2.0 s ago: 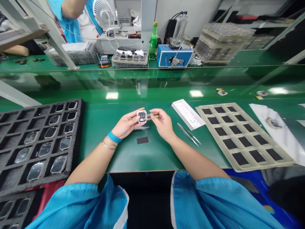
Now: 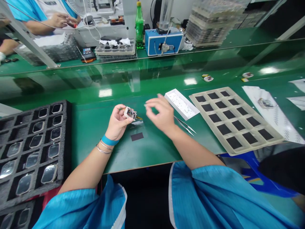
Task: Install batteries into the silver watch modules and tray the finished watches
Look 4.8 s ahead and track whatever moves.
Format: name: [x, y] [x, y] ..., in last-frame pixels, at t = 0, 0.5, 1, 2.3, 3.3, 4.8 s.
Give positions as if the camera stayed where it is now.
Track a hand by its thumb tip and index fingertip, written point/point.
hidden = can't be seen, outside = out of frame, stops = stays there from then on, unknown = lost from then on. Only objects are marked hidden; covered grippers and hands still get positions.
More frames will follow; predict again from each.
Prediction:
silver watch module with wired battery: [131, 114] [129, 114] [130, 116] [131, 125] [132, 123] [135, 124]
left hand: [134, 120]/[125, 108] [130, 118]/[126, 108] [130, 118]/[127, 110] [134, 122]/[138, 119] [136, 120]/[136, 118] [139, 122]/[140, 119]
right hand: [149, 107]/[146, 109] [143, 116]/[142, 109] [142, 118]/[139, 115] [141, 130]/[141, 131] [135, 118]/[139, 118] [136, 116]/[136, 115]

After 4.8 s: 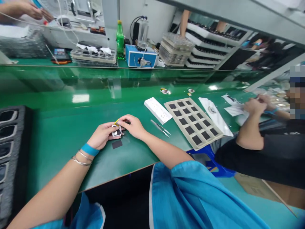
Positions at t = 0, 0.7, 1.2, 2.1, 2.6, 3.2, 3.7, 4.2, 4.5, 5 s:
silver watch module with wired battery: [116, 131] [113, 127] [114, 126] outside outside outside stops
silver watch module with wired battery: [165, 92] [165, 92] [165, 92] [165, 92] [148, 90] [136, 89] [108, 124] [111, 123] [112, 122] [105, 121]
left hand: [120, 128]/[121, 125] [114, 128]/[118, 121] [119, 127]/[120, 120] outside outside [47, 131]/[45, 121] [114, 129]/[116, 118] [118, 132]/[111, 118] [120, 131]/[113, 118] [107, 125]/[111, 114]
right hand: [117, 123]/[117, 121] [116, 128]/[112, 130] [115, 132]/[113, 118] [112, 139]/[111, 125] unknown

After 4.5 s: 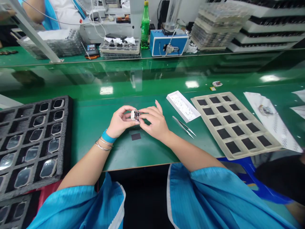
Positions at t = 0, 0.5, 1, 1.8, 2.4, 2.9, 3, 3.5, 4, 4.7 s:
silver watch module with wired battery: [135, 115] [130, 114] [130, 111] [135, 116] [140, 123] [139, 122] [138, 123] [131, 128] [130, 130] [134, 125]
left hand: [141, 124]/[134, 111] [129, 117]/[133, 106] [127, 109]/[132, 104] [134, 118]/[134, 109] [139, 124]/[143, 115] [143, 121]/[141, 117] [142, 121]/[140, 119] [135, 126]/[135, 123] [134, 128]/[137, 125] [137, 121]/[135, 120]
right hand: [139, 119]/[138, 121] [183, 98]/[180, 99] [167, 98]/[166, 95] [146, 113]/[146, 108] [142, 115]/[139, 112] [141, 116]/[136, 112] [140, 116]/[137, 108] [140, 134]/[139, 134] [139, 133]/[139, 135] [136, 126]/[140, 125]

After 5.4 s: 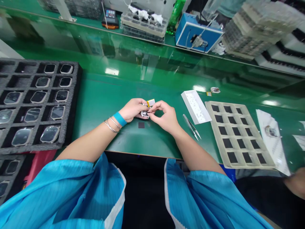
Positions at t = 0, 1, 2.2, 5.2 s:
silver watch module with wired battery: [145, 113] [152, 109] [151, 106] hidden
silver watch module with wired battery: [215, 90] [215, 90] [215, 90] [178, 96]
left hand: [149, 110]/[148, 107] [152, 114]/[152, 105] [156, 108]/[155, 104] unknown
right hand: [149, 114]/[152, 111] [155, 102]/[155, 103] [147, 110]/[148, 98] [165, 93]/[166, 91]

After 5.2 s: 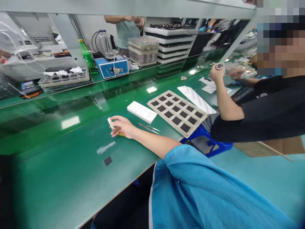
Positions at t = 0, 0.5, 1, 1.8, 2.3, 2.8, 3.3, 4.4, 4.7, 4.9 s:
silver watch module with wired battery: [112, 124] [112, 124] [111, 128] [107, 133] [96, 141] [97, 141] [97, 142] [92, 143] [81, 143] [86, 144]
right hand: [108, 124]/[111, 120] [106, 129]/[111, 122] [109, 129]/[114, 120] [106, 136]/[113, 124] [103, 145]/[107, 139] [105, 142]/[106, 141] [107, 143]/[106, 141] [110, 134]/[109, 136] [140, 108]/[139, 108] [116, 119]/[115, 117]

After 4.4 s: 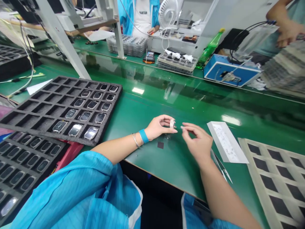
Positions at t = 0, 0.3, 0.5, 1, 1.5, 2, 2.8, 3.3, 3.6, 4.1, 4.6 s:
silver watch module with wired battery: [173, 124] [171, 119] [173, 123] [174, 125] [177, 128] [179, 131] [173, 125] [177, 132] [177, 135] [162, 128] [161, 134]
left hand: [179, 134]/[173, 121] [172, 121]/[172, 114] [175, 125]/[175, 115] [175, 128]/[175, 118] [179, 133]/[177, 122] [181, 138]/[178, 125] [176, 128]/[174, 117] [177, 134]/[178, 125] [180, 137]/[180, 130] [167, 127]/[167, 125] [167, 135]/[170, 133]
right hand: [185, 129]/[182, 130] [232, 133]/[231, 133] [202, 123]/[200, 119] [185, 129]/[183, 128] [183, 130]/[180, 130] [184, 129]/[181, 129] [174, 136]/[173, 126] [188, 132]/[185, 130] [181, 130]/[179, 128] [164, 143]/[165, 142] [163, 142]/[163, 144]

